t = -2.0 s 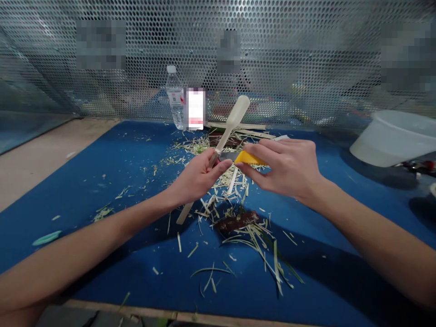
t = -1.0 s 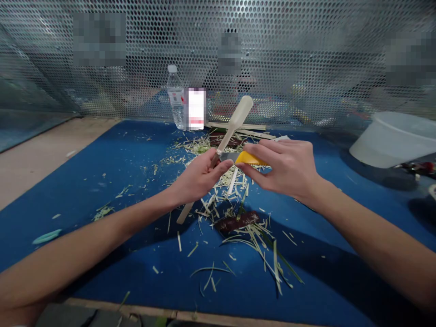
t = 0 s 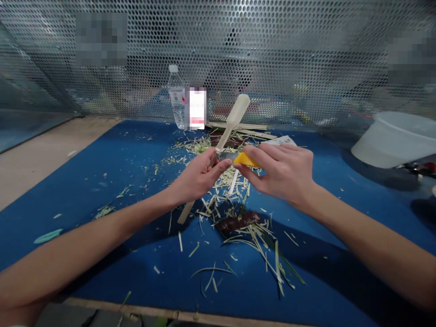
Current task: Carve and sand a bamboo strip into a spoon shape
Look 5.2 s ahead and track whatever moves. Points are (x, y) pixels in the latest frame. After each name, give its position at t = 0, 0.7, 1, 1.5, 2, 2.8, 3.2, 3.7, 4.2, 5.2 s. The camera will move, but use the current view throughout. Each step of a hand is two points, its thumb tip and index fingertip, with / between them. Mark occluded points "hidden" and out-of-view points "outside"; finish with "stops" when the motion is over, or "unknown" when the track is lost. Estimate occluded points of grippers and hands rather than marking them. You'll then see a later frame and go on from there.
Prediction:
carved bamboo spoon: (214, 158) (214, 158) (213, 157) (213, 156) (216, 156) (217, 157) (210, 149) (200, 140) (206, 155) (217, 184)
yellow utility knife: (246, 160) (245, 161) (244, 161) (243, 162) (249, 159) (250, 154) (246, 159) (249, 158) (256, 169) (300, 165)
left hand: (233, 162)/(220, 168) (233, 162)/(218, 168) (231, 162)/(215, 168) (231, 162)/(217, 168) (236, 161)/(224, 167) (234, 160)/(225, 166) (225, 151)/(220, 158) (213, 138)/(209, 152) (218, 138)/(209, 159) (227, 178)/(237, 174)
right hand: (238, 165)/(244, 153) (238, 165)/(243, 153) (238, 166)/(242, 153) (238, 166)/(242, 154) (239, 165)/(244, 151) (240, 160)/(247, 148) (239, 165)/(243, 154) (242, 164)/(246, 152) (247, 173)/(252, 166) (248, 215)/(240, 213)

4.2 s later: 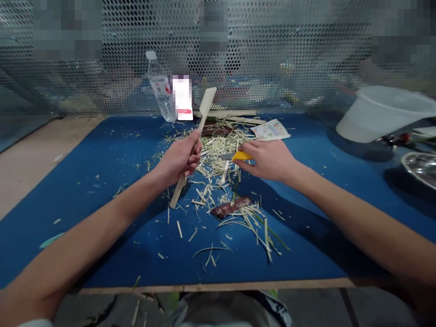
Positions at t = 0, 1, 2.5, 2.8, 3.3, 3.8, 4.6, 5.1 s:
carved bamboo spoon: (193, 148) (209, 175) (215, 190) (220, 190) (221, 198) (218, 198) stops
yellow utility knife: (243, 156) (281, 149) stops
small brown and green sandpaper piece: (230, 207) (230, 202) (258, 148) (254, 158) (251, 174) (252, 169) (261, 160) (250, 174)
left hand: (203, 130)/(197, 151) (218, 167)/(227, 163) (229, 175)/(231, 170) (232, 180)/(234, 172) (238, 181)/(237, 175) stops
right hand: (235, 161)/(241, 153) (239, 199)/(231, 198) (261, 163)/(253, 151) (269, 167)/(250, 154) (251, 176)/(241, 172) (254, 174)/(245, 168) (262, 165)/(253, 158) (253, 175)/(241, 172)

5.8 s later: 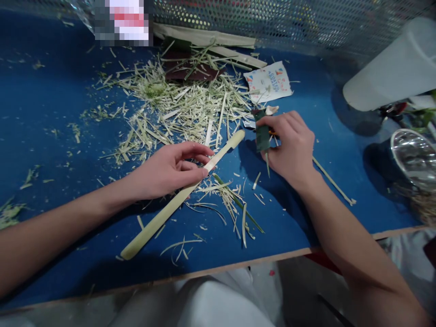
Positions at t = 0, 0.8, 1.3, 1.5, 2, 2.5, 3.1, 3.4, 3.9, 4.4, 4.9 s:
carved bamboo spoon: (185, 193) (176, 178) (167, 164) (165, 162) (168, 167) (173, 167) (172, 167) (172, 167) (173, 168) (161, 163) (159, 164)
small brown and green sandpaper piece: (262, 131) (265, 110) (235, 144) (233, 140) (215, 144) (237, 136) (217, 145) (215, 145) (234, 136) (224, 136) (213, 142)
left hand: (211, 174)/(213, 160) (203, 168)/(208, 158) (189, 169)/(207, 150) (180, 165)/(205, 147) (189, 169)/(206, 153) (192, 169)/(208, 151) (191, 170)/(208, 151) (191, 170)/(208, 152) (195, 169)/(210, 149) (192, 156)/(187, 157) (198, 159)/(190, 159)
right hand: (262, 136)/(254, 127) (266, 129)/(262, 118) (241, 152)/(231, 141) (238, 155)/(231, 144) (229, 161)/(215, 151) (240, 149)/(229, 139) (230, 153)/(217, 146) (230, 155)/(216, 148) (241, 143)/(232, 139) (234, 153)/(228, 139) (227, 153)/(215, 140)

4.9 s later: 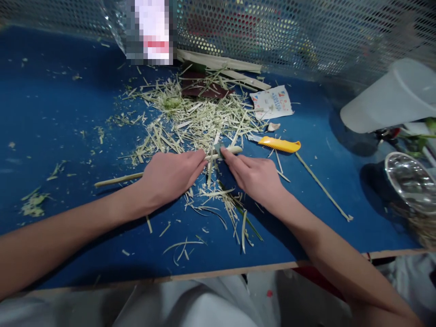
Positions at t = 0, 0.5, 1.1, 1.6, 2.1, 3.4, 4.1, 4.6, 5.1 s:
small brown and green sandpaper piece: (220, 151) (233, 149) (235, 154) (235, 145) (215, 150) (229, 143) (229, 142) (216, 149) (232, 141)
right hand: (232, 162)/(222, 149) (234, 161)/(225, 145) (237, 161)/(225, 144) (242, 160)/(225, 143) (233, 164)/(213, 151) (234, 160)/(218, 147) (234, 159)/(220, 147) (231, 165)/(213, 153) (235, 159)/(220, 146)

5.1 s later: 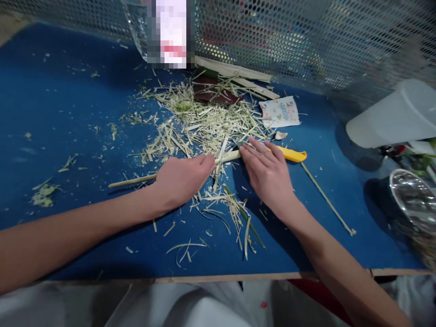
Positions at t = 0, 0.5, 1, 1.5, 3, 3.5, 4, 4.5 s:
carved bamboo spoon: (179, 170) (179, 170) (177, 171) (170, 173) (188, 183) (188, 181) (186, 182) (184, 184)
small brown and green sandpaper piece: (241, 146) (226, 151) (230, 152) (234, 152) (231, 156) (247, 148) (235, 146) (244, 142)
left hand: (207, 168)/(203, 169) (212, 167)/(204, 167) (211, 165)/(202, 161) (210, 165)/(201, 162) (217, 168)/(223, 158) (217, 167)/(222, 158) (220, 164)/(226, 160) (218, 163)/(221, 157)
right hand: (243, 164)/(229, 150) (240, 166)/(225, 155) (238, 165)/(224, 153) (240, 167)/(225, 153) (246, 167)/(226, 151) (255, 161)/(240, 145) (248, 165)/(231, 146) (254, 162)/(236, 145)

